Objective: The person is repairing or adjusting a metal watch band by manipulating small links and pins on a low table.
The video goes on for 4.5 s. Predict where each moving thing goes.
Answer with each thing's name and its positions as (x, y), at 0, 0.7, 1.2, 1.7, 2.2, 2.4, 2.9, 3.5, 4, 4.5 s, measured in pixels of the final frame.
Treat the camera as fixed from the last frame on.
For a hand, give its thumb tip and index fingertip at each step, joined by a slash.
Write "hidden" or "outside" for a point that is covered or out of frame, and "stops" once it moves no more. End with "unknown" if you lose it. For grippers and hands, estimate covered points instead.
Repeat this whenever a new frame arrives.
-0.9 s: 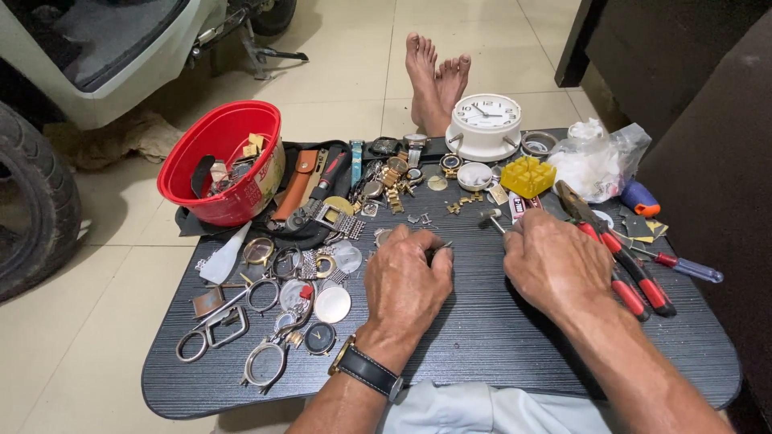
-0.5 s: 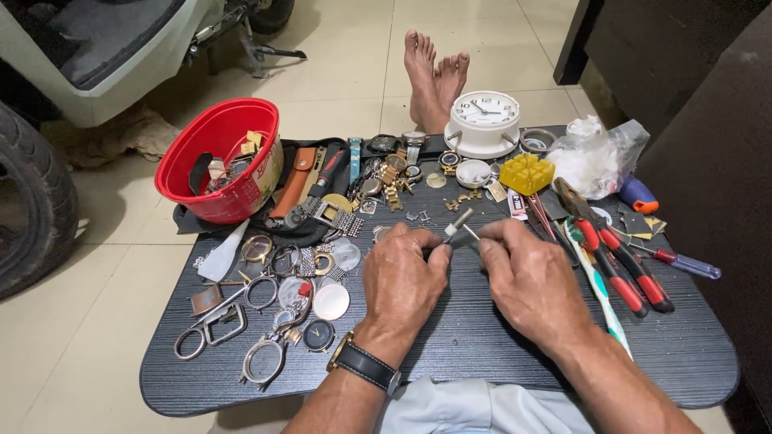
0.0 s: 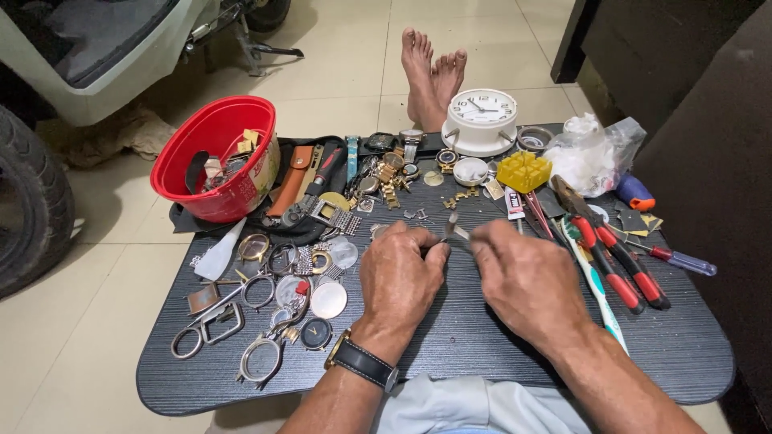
small metal hammer: (462, 233) (472, 217) (482, 217) (562, 278) (562, 278) (562, 278) (489, 225) (467, 233) (472, 238) (466, 244)
metal watch band: (427, 248) (425, 250) (411, 239) (437, 230) (446, 232) (446, 236) (440, 243) (433, 251) stops
left hand: (440, 253)/(437, 247) (441, 248)/(437, 245) (426, 233)/(428, 229) (437, 240)/(439, 221) (441, 238)/(453, 235) (436, 239)/(447, 237) (441, 246)/(444, 249) (446, 253)/(439, 250) (447, 252)/(439, 251) (447, 254)/(438, 258)
right hand: (480, 246)/(472, 240) (492, 229)/(479, 227) (496, 225)/(494, 215) (450, 231)/(446, 220) (454, 227)/(455, 220) (453, 225)/(450, 221) (517, 242)/(519, 245) (494, 253)/(491, 250) (498, 258)/(496, 259) (488, 261)/(490, 259)

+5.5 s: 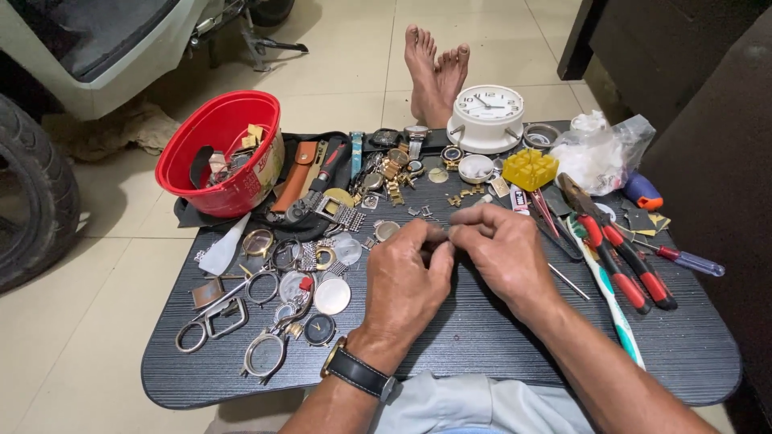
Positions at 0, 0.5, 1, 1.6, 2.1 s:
metal watch band: (437, 241) (414, 244) (404, 231) (440, 245) (443, 244)
small silver end link: (413, 211) hidden hidden (447, 217) (438, 225)
left hand: (447, 248)/(447, 242) (390, 224)/(391, 219) (388, 222)/(394, 218) (421, 234)/(437, 236) (431, 228)/(435, 231)
right hand: (450, 232)/(447, 219) (422, 211)/(418, 204) (432, 205)/(434, 210) (454, 217)/(448, 202) (448, 232)/(435, 219)

